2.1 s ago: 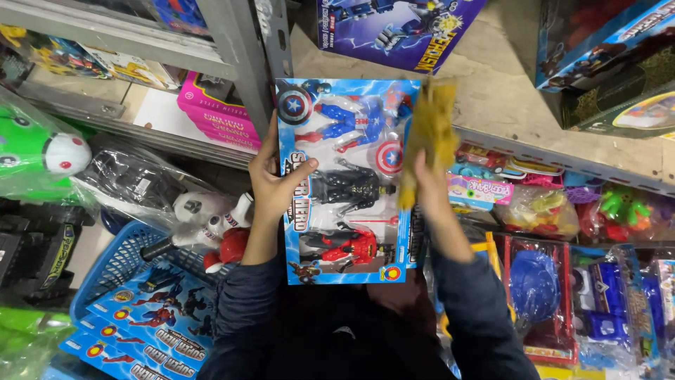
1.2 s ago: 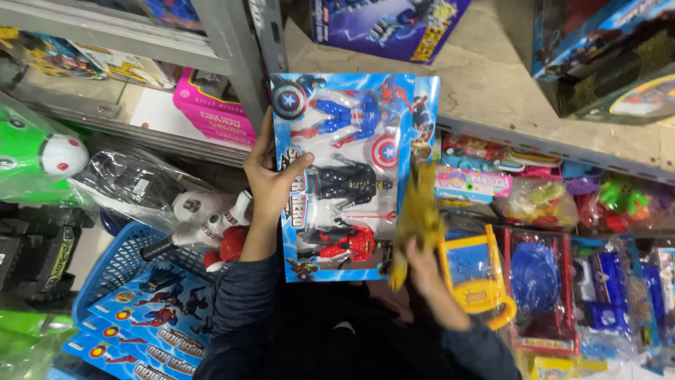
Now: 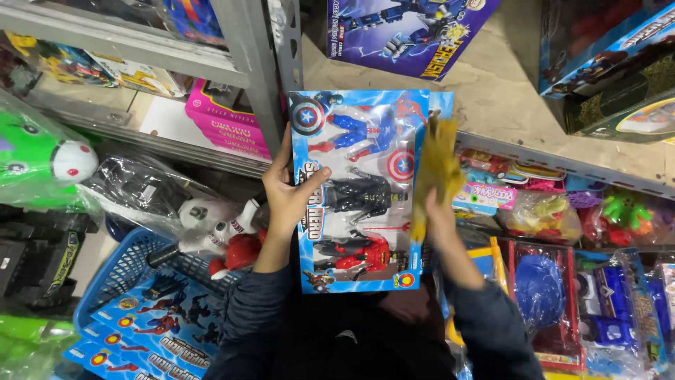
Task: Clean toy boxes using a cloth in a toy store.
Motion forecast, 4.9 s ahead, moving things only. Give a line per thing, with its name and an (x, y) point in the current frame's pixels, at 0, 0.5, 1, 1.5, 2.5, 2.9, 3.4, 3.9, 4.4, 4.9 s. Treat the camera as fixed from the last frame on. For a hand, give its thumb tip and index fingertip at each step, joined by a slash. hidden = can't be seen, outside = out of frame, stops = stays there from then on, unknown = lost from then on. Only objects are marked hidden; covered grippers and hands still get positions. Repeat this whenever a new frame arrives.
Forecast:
blue Super Hero toy box: (359, 191) (357, 193) (356, 197) (341, 199) (358, 223) (350, 218) (348, 218) (348, 217) (348, 212) (365, 197)
folded yellow cloth: (437, 174) (428, 259) (431, 200) (459, 215) (473, 194) (454, 247) (451, 256) (452, 249) (453, 227) (481, 193)
left hand: (329, 170)/(293, 123) (324, 170)/(289, 125) (321, 181)/(281, 139) (297, 222)/(232, 195) (293, 242)/(277, 216) (289, 237)/(273, 210) (287, 238)/(268, 211) (288, 239)/(267, 212) (288, 235)/(268, 208) (297, 221)/(271, 190)
right hand: (430, 196)/(433, 174) (421, 270)/(427, 245) (419, 227)/(424, 202) (443, 244)/(462, 208) (459, 232)/(456, 228) (445, 278)/(451, 254) (438, 287)/(449, 253) (438, 280)/(451, 238) (439, 270)/(452, 228) (457, 245)/(465, 229)

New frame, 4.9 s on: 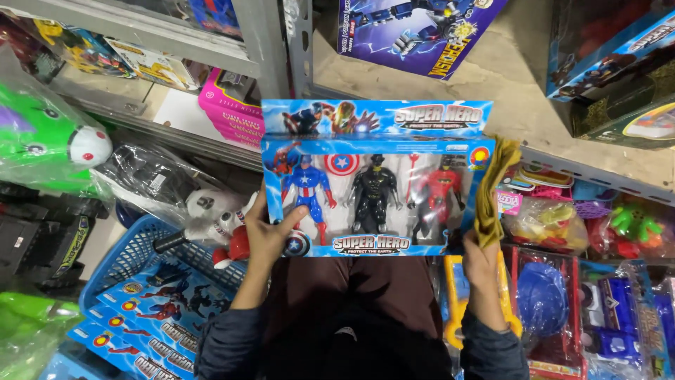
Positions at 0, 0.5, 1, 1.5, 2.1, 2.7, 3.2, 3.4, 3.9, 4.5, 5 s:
blue Super Hero toy box: (374, 188) (382, 180) (382, 179) (384, 182) (381, 177) (372, 177) (405, 153) (438, 148) (402, 144) (395, 136) (397, 135)
folded yellow cloth: (493, 192) (513, 176) (520, 166) (520, 176) (500, 192) (475, 244) (560, 171) (600, 119) (466, 213) (468, 179) (476, 183)
left hand: (305, 208)/(281, 176) (308, 204)/(280, 167) (308, 206)/(281, 168) (310, 207)/(283, 171) (308, 205)/(281, 169) (304, 209)/(279, 180) (331, 239)/(296, 204) (290, 216)/(248, 164) (333, 217)/(319, 182) (328, 217)/(317, 182) (326, 218)/(316, 188)
right hand: (465, 243)/(474, 228) (480, 233)/(491, 216) (488, 219)/(494, 210) (492, 224)/(499, 212) (477, 221)/(481, 214) (469, 259)/(470, 243) (529, 187)/(532, 165) (562, 158)/(601, 141) (441, 218)/(463, 196) (444, 195)/(484, 164) (444, 201)/(444, 200)

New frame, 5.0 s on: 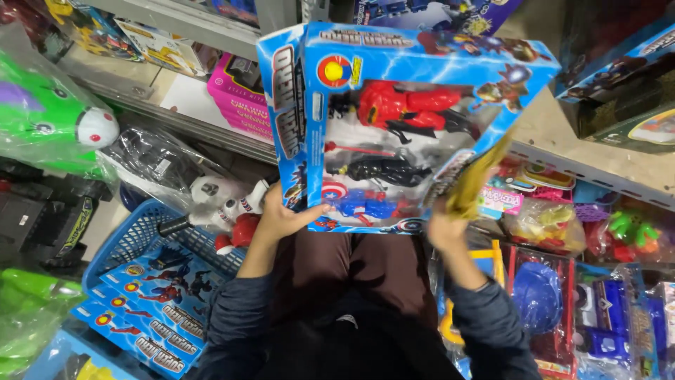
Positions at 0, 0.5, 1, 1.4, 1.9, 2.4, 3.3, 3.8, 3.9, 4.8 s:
blue Super Hero toy box: (401, 127) (404, 129) (422, 135) (365, 119) (386, 171) (372, 164) (383, 202) (354, 199) (364, 194) (375, 200)
folded yellow cloth: (477, 179) (515, 143) (527, 164) (509, 191) (515, 144) (501, 184) (513, 183) (430, 196) (414, 207) (311, 162)
left hand: (328, 208)/(319, 178) (330, 210)/(322, 180) (335, 212)/(327, 176) (319, 200)/(294, 160) (302, 186)/(287, 162) (287, 179)/(269, 165) (235, 140)/(280, 124) (280, 225)/(267, 172) (288, 230)/(269, 180) (290, 238)/(280, 206)
right hand: (444, 197)/(444, 197) (461, 185)/(470, 174) (463, 199)/(464, 194) (458, 215)/(486, 191) (519, 195)/(533, 149) (468, 203)/(470, 205) (479, 202)/(486, 174) (451, 236)/(429, 193) (422, 252)/(403, 204) (314, 209)/(286, 165)

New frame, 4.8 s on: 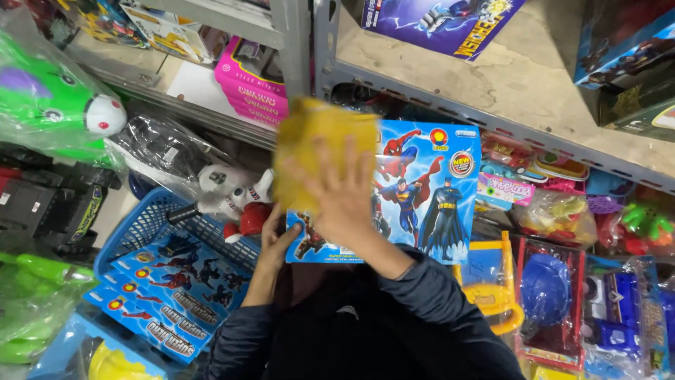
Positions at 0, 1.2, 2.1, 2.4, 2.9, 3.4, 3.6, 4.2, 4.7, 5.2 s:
blue Super Hero toy box: (388, 192) (381, 190) (372, 200) (383, 196) (377, 197) (379, 207) (383, 219) (523, 277) (628, 212) (658, 96)
folded yellow cloth: (325, 153) (327, 236) (446, 145) (313, 170) (374, 197) (471, 218) (415, 245) (570, 286) (590, 296) (605, 206)
left hand: (301, 230)/(291, 196) (260, 228)/(279, 180) (301, 227)/(261, 186) (302, 229)/(260, 187) (293, 223)/(253, 186) (300, 237)/(284, 198) (311, 260)/(304, 203) outside/(434, 313) (473, 322)/(525, 260) (536, 209)/(563, 145)
right hand: (327, 202)/(299, 156) (340, 266)/(303, 246) (402, 182)/(406, 144) (324, 209)/(298, 172) (368, 227)/(358, 192) (432, 256)/(446, 215) (395, 280)/(392, 240) (431, 368)/(461, 301) (465, 296)/(495, 244) (516, 207)/(535, 183)

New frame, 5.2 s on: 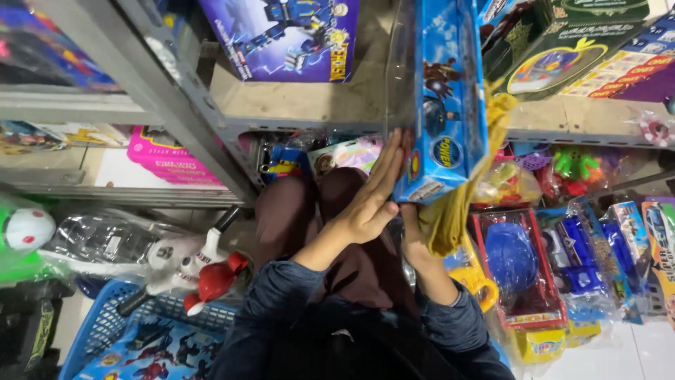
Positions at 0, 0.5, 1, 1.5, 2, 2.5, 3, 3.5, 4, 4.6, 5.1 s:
blue Super Hero toy box: (438, 95) (434, 53) (457, 29) (454, 20) (464, 28) (453, 26) stops
folded yellow cloth: (469, 179) (479, 150) (553, 153) (570, 159) (569, 163) (517, 165) (259, 206) (163, 306) (193, 323) (177, 320) (175, 266)
blue Super Hero toy box: (163, 350) (163, 350) (163, 350) (163, 350) (163, 350) (163, 350) (163, 350) (140, 354) (142, 361) outside outside
left hand: (398, 205)/(400, 147) (406, 121)/(385, 67) (424, 66)/(410, 9) (441, 26)/outside (449, 26)/outside (412, 88)/(402, 33) (212, 253)/(189, 228) (153, 346)/(138, 346) outside outside outside
right hand: (407, 203)/(414, 178) (477, 182)/(504, 166) (550, 181)/(594, 178) (567, 179)/(603, 179) (564, 182)/(602, 182) (511, 189)/(548, 182) (277, 215)/(273, 203) (182, 313)/(167, 296) (191, 325)/(181, 309) (173, 318)/(165, 308) (179, 259)/(174, 251)

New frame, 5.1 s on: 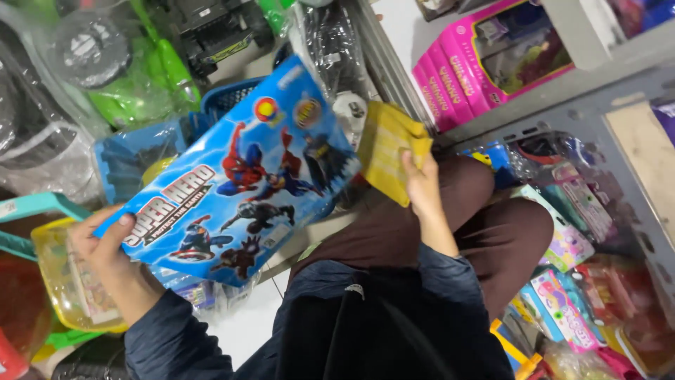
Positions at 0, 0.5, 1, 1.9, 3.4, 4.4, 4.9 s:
folded yellow cloth: (392, 151) (559, 271) (595, 350) (535, 260) (527, 272) (599, 257) (534, 180)
blue Super Hero toy box: (243, 179) (421, 208) (487, 263) (492, 257) (497, 251) (493, 245) (496, 250)
left hand: (131, 219)/(132, 207) (329, 143)/(330, 134) (488, 170)/(485, 169) (456, 201)/(464, 160) (440, 204)/(451, 164) (442, 183)/(452, 164) (433, 171)/(453, 166)
right hand: (404, 153)/(404, 139) (560, 278)/(562, 262) (575, 369)/(583, 366) (497, 284)/(522, 245) (483, 286)/(515, 257) (522, 245)/(576, 226) (481, 191)/(513, 158)

